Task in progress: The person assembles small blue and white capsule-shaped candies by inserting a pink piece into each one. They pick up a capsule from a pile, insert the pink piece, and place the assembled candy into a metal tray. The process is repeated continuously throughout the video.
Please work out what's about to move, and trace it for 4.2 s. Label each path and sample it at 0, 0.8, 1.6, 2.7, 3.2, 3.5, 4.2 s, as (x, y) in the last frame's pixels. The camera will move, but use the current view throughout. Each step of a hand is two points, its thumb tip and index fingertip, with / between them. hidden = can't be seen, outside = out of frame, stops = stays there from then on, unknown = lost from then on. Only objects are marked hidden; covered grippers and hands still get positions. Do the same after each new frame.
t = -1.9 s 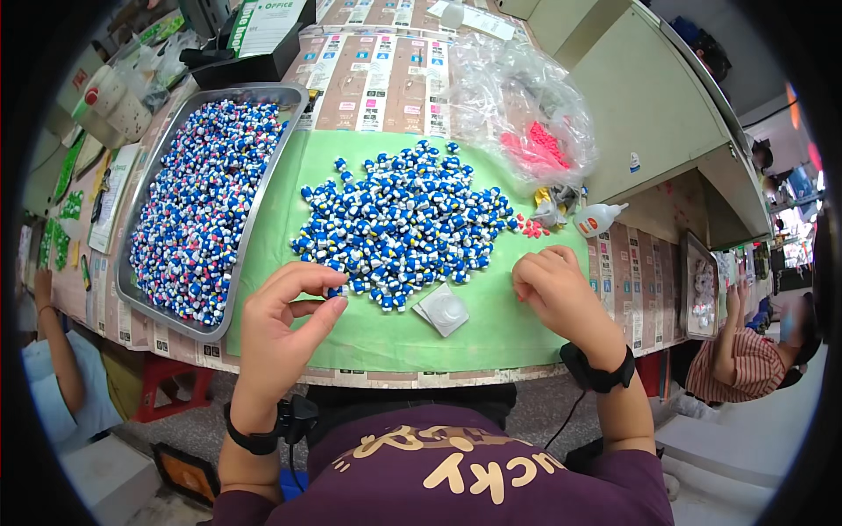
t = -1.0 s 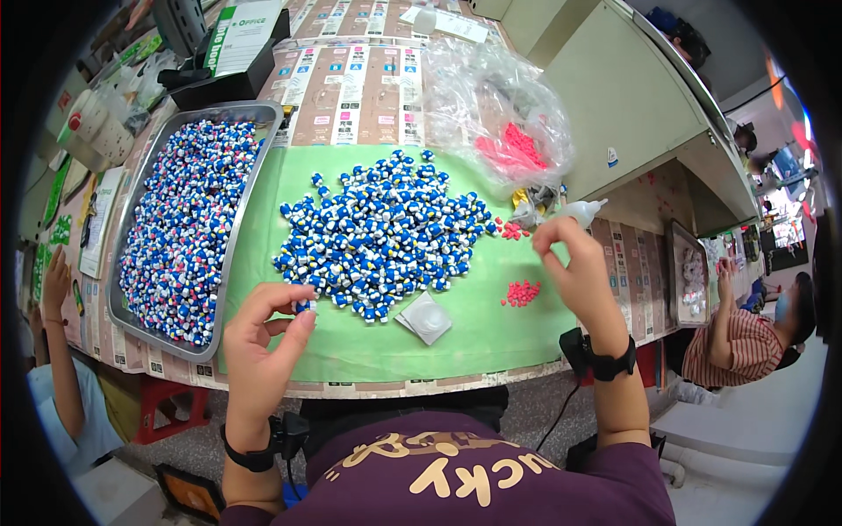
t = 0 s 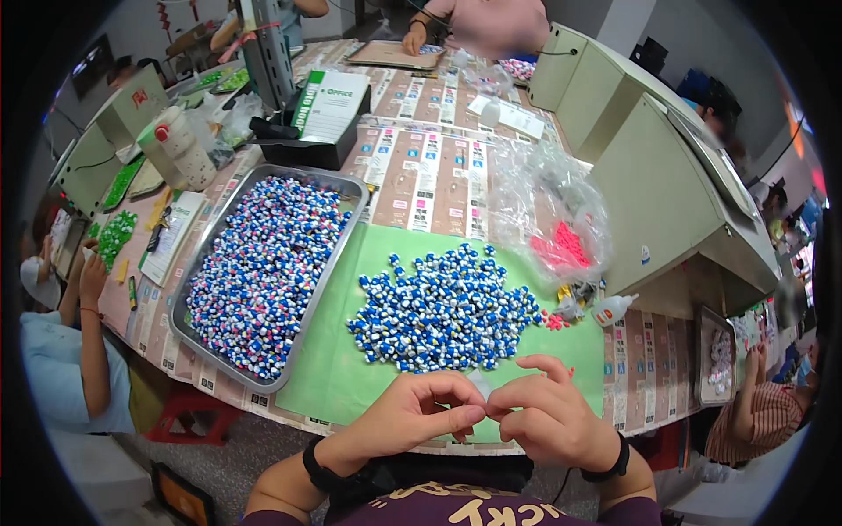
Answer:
left hand: (476, 415)/(486, 410) (469, 403)/(475, 393) (440, 390)/(439, 363) (267, 317)/(258, 304) (424, 389)/(425, 374) (416, 384)/(420, 374) (464, 419)/(468, 422)
right hand: (498, 429)/(503, 429) (496, 401)/(515, 403) (489, 389)/(512, 389) (558, 373)/(558, 372) (550, 376)/(549, 376) (546, 381)/(546, 378) (479, 419)/(503, 422)

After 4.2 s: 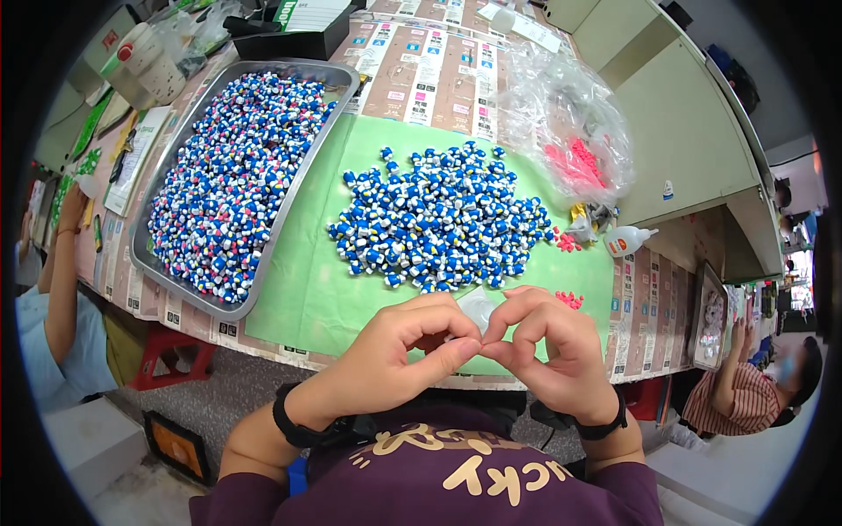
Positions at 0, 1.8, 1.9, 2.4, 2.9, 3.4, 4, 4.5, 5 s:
blue and white capsule candy: hidden (464, 306) (388, 283) hidden hidden hidden hidden hidden hidden
blue and white capsule candy: hidden hidden hidden hidden hidden hidden hidden (430, 296) (452, 295)
tiny pink piece: (480, 346) (465, 314) hidden hidden hidden hidden hidden hidden hidden
left hand: (471, 348)/(473, 352) (454, 322)/(457, 310) (380, 298)/(369, 289) (275, 245)/(266, 229) (426, 318)/(427, 302) (450, 320)/(470, 301) (467, 347)/(477, 343) (431, 312)/(441, 284) (446, 316)/(445, 283)
right hand: (488, 349)/(520, 355) (484, 317)/(513, 322) (532, 302)/(557, 296) (565, 310)/(565, 311) (551, 308)/(547, 308) (514, 342)/(519, 342) (492, 370)/(497, 368) (521, 308)/(510, 306) (504, 308)/(521, 301)

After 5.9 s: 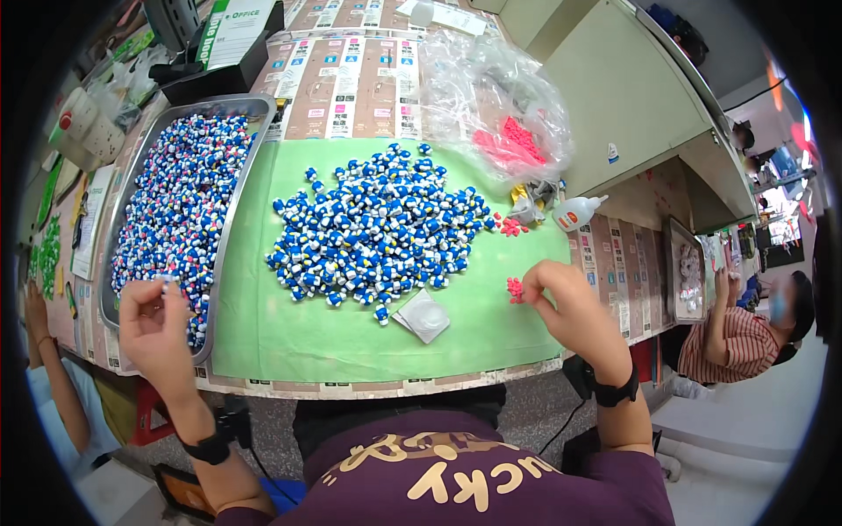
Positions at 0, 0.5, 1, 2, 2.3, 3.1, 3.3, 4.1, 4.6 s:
blue and white capsule candy: (382, 316) (368, 314) (355, 312) (369, 318) (374, 320) (376, 310) (383, 315) hidden hidden
tiny pink piece: hidden hidden (499, 296) (433, 353) (442, 314) (405, 311) (400, 311) hidden hidden
left hand: (180, 289)/(170, 283) (377, 332)/(385, 316) (359, 323)/(360, 307) (423, 355)/(430, 351) (380, 313)/(399, 292) (386, 326)/(379, 294) (393, 330)/(388, 299) (174, 286)/(163, 273) (370, 327)/(368, 313)
right hand: (528, 292)/(532, 289) (517, 299)/(516, 297) (515, 302)/(516, 299) (444, 354)/(470, 357) (451, 315)/(466, 304) (417, 314)/(462, 302) (409, 314)/(445, 307) (523, 273)/(525, 271) (505, 277)/(500, 275)

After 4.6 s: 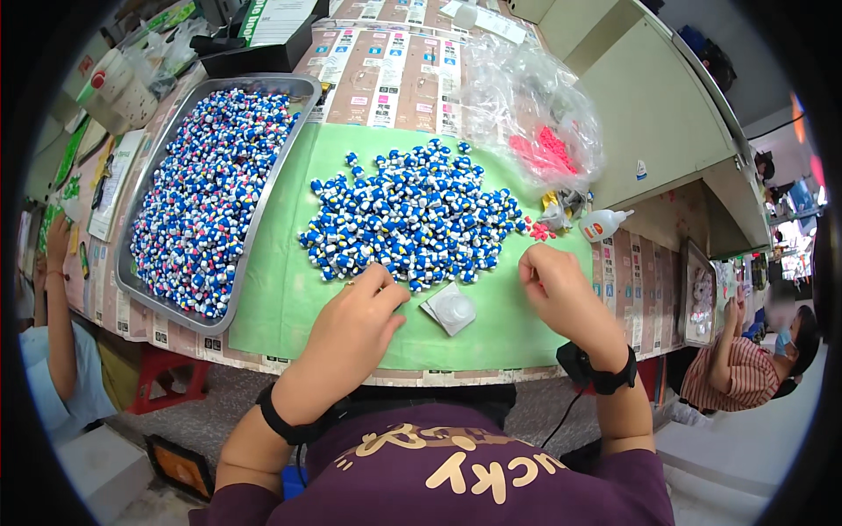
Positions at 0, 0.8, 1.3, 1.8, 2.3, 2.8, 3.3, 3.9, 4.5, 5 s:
blue and white capsule candy: hidden hidden (396, 280) (435, 286) (444, 293) (249, 233) hidden hidden hidden hidden
tiny pink piece: hidden (465, 320) (462, 310) (458, 301) hidden hidden hidden hidden hidden hidden
left hand: (398, 314)/(399, 300) (456, 328)/(463, 332) (391, 295)/(396, 259) (422, 307)/(417, 278) (437, 312)/(436, 291) (248, 238)/(238, 233) (244, 261)/(227, 222) (242, 158)/(235, 137) (302, 283)/(298, 259) (270, 216)/(279, 182)
right hand: (533, 280)/(529, 277) (477, 326)/(498, 332) (495, 294)/(489, 295) (470, 299)/(501, 295) (451, 303)/(483, 307) (541, 253)/(572, 245) (571, 229)/(590, 226) (584, 234)/(599, 232) (580, 237)/(594, 233) (589, 247)/(605, 246)

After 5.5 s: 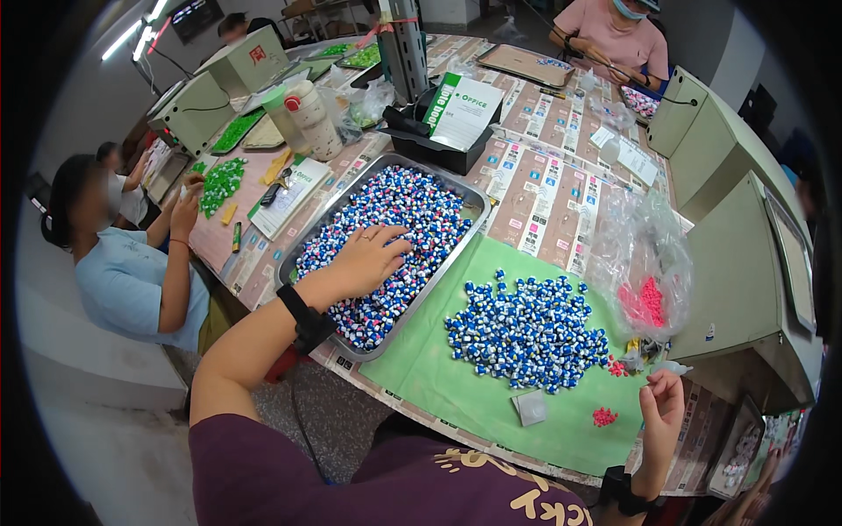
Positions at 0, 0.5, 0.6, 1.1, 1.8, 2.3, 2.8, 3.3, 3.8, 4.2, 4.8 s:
left hand: (399, 263)/(406, 249) (359, 280)/(366, 256) (351, 284)/(359, 262) (404, 291)/(413, 275) (505, 375)/(518, 356) (501, 361)/(510, 338) (456, 327)/(465, 294) (450, 340)/(455, 321) (444, 350)/(453, 329) (450, 356)/(451, 344) (454, 361)/(454, 348)
right hand: (643, 392)/(654, 390) (635, 387)/(647, 383) (632, 386)/(644, 384) (628, 398)/(641, 398) outside outside outside (591, 443)/(607, 445) (603, 411)/(606, 407) (601, 413)/(602, 414) (594, 422)/(594, 421)

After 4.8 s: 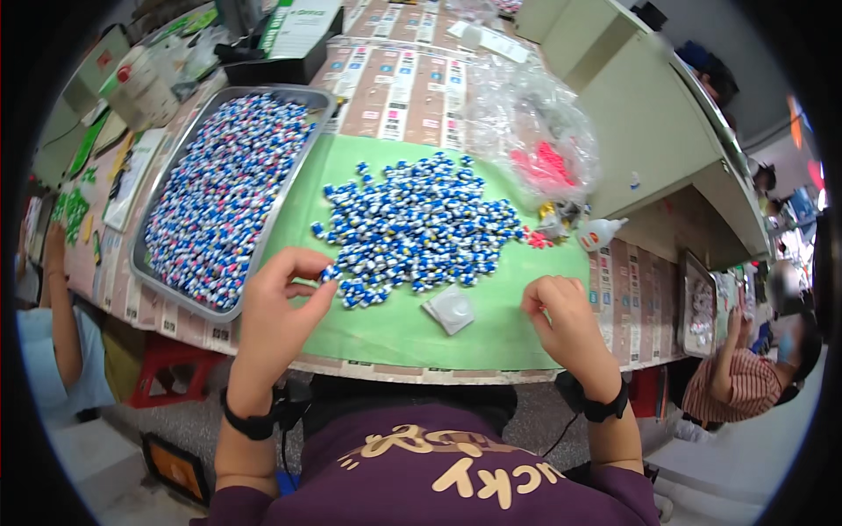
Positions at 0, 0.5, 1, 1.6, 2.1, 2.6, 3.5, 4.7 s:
blue and white capsule candy: (328, 274) (450, 327) (448, 337) (407, 312) (379, 294) (423, 298) (353, 289) hidden
tiny pink piece: hidden (484, 336) (481, 350) (475, 333) (463, 323) (448, 311) hidden hidden
left hand: (334, 285)/(326, 267) (473, 339)/(482, 334) (472, 355)/(475, 344) (454, 341)/(462, 328) (377, 307)/(388, 279) (417, 320)/(413, 286) (346, 302)/(346, 282) (316, 279)/(318, 266)
right hand: (535, 308)/(535, 306) (498, 341)/(509, 350) (487, 349)/(519, 358) (481, 335)/(513, 331) (475, 299)/(490, 292) (461, 308)/(497, 308) (536, 277)/(570, 275) (530, 300)/(532, 296)

